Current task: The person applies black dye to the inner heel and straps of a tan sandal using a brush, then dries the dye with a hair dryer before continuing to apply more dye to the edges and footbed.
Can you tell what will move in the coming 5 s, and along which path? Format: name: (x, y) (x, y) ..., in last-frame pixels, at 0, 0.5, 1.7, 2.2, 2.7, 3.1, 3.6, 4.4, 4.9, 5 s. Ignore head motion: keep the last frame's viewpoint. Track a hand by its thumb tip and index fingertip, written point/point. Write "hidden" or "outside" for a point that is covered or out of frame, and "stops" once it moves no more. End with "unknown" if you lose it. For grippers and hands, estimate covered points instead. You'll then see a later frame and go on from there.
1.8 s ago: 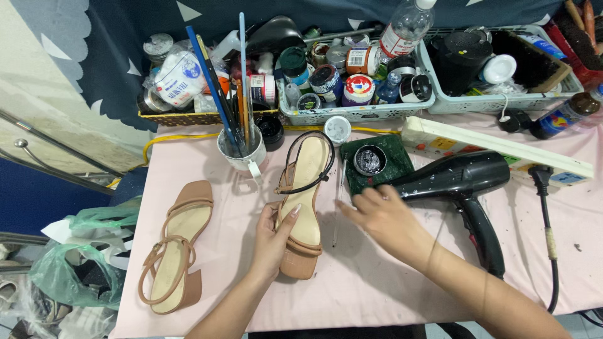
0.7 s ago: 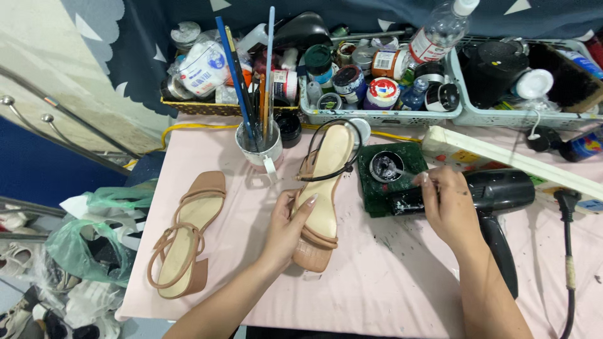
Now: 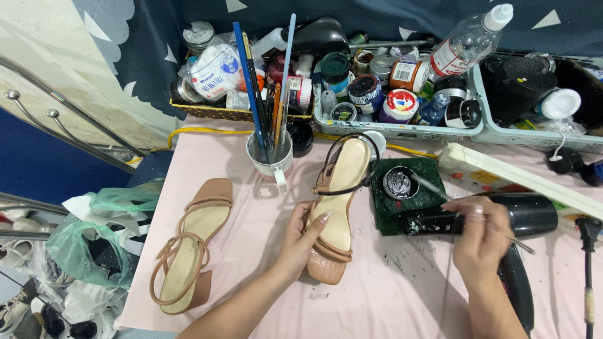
clear-handled paintbrush: (468, 212) (517, 182) (422, 225) (437, 217) (430, 217) (424, 235) (433, 224) (428, 219) (439, 216) (446, 207)
right hand: (475, 205)/(469, 207) (543, 199)/(547, 203) (405, 222)/(413, 218) (414, 210)/(424, 207) (418, 214)/(423, 217) (402, 226)/(398, 221) (409, 214)/(419, 211) (406, 208)/(422, 206) (423, 200)/(438, 201) (427, 193)/(444, 195)

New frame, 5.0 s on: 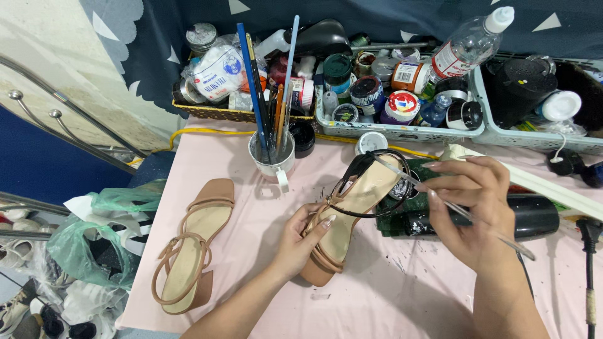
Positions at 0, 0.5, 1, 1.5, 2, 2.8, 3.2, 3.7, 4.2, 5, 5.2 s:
tan sandal with black-dyed heel and ankle strap: (345, 215) (345, 214) (345, 215) (345, 215) (344, 214) (345, 214) (344, 214) (336, 205) (330, 195) stops
clear-handled paintbrush: (450, 205) (442, 215) (461, 203) (458, 210) (467, 196) (487, 208) (476, 213) (478, 218) (445, 216) (455, 207) (453, 214)
left hand: (329, 222)/(330, 206) (327, 221)/(329, 207) (328, 223)/(329, 207) (328, 222)/(329, 206) (327, 221)/(329, 206) (327, 223)/(328, 207) (328, 222)/(328, 208) (320, 219)/(317, 202) (310, 224)/(305, 201) stops
right hand: (431, 192)/(448, 193) (426, 203)/(442, 202) (440, 188)/(456, 192) (438, 195)/(456, 196) (450, 181)/(463, 184) (463, 184)/(483, 192) (458, 199)/(471, 201) (460, 196)/(475, 203) (426, 198)/(441, 202) (435, 192)/(450, 196) (432, 194)/(449, 198)

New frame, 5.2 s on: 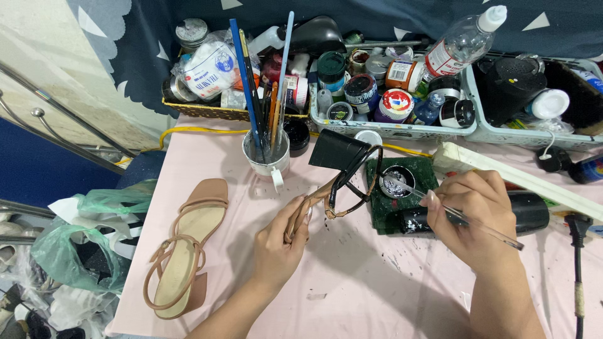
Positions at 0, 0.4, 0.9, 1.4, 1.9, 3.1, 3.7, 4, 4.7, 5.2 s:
tan sandal with black-dyed heel and ankle strap: (323, 192) (324, 192) (324, 194) (328, 200) (329, 207) (332, 208) (331, 210) (331, 209) (330, 208) (334, 211)
clear-handled paintbrush: (449, 210) (448, 205) (448, 210) (447, 203) (428, 198) (452, 204) (435, 203) (452, 206) (441, 204) (481, 199)
left hand: (305, 220)/(298, 198) (305, 219)/(299, 198) (307, 220)/(302, 198) (307, 219)/(305, 201) (315, 220)/(313, 204) stops
right hand: (428, 191)/(445, 195) (426, 189)/(442, 190) (427, 189)/(442, 196) (426, 190)/(438, 193) (411, 190)/(424, 189) (432, 194)/(447, 194) (419, 192)/(434, 195) (434, 196)/(446, 197) (424, 196)/(438, 196) (463, 183)/(480, 190)

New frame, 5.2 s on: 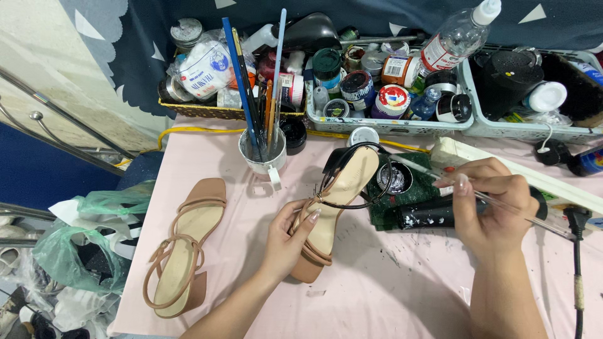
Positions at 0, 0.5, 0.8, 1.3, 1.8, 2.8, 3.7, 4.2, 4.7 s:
clear-handled paintbrush: (476, 194) (452, 195) (450, 196) (441, 198) (445, 201) (436, 201) (433, 201) (441, 204) (445, 203)
right hand: (458, 178)/(475, 184) (435, 177)/(451, 181) (430, 175)/(447, 179) (425, 180)/(441, 185) (425, 184)/(438, 188) (418, 189)/(432, 192) (418, 191)/(432, 193) (422, 188)/(437, 192) (424, 186)/(436, 190)

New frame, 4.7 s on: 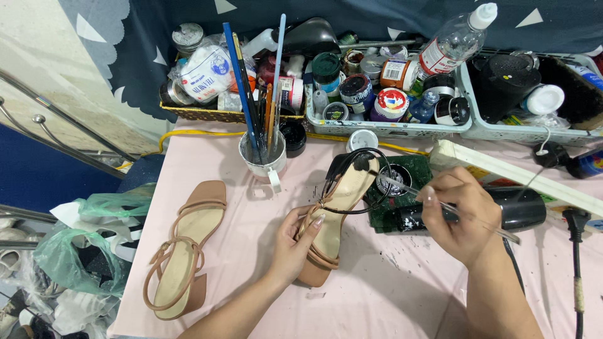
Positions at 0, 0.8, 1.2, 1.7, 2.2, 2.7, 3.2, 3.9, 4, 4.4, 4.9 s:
clear-handled paintbrush: (444, 205) (436, 209) (437, 212) (435, 211) (434, 213) (436, 209) (433, 213) (434, 217) (435, 217) (433, 218) (431, 219)
right hand: (423, 189)/(434, 193) (416, 196)/(431, 196) (415, 198)/(429, 198) (416, 195)/(431, 197) (412, 200)/(425, 201) (420, 195)/(433, 198) (416, 201)/(426, 201) (414, 206)/(419, 208) (414, 206)/(417, 210) (411, 207)/(416, 206) (407, 209)/(410, 211)

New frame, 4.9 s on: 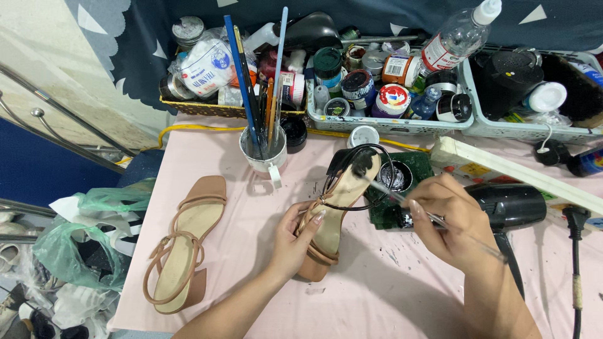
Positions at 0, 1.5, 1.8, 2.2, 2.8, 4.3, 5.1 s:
clear-handled paintbrush: (432, 217) (439, 207) (450, 207) (446, 203) (447, 202) (430, 171) (469, 208)
right hand: (408, 206)/(411, 208) (423, 196)/(436, 197) (427, 190)/(440, 193) (429, 187)/(441, 192) (428, 185)/(442, 187) (414, 166)/(429, 168) (451, 185)/(470, 193)

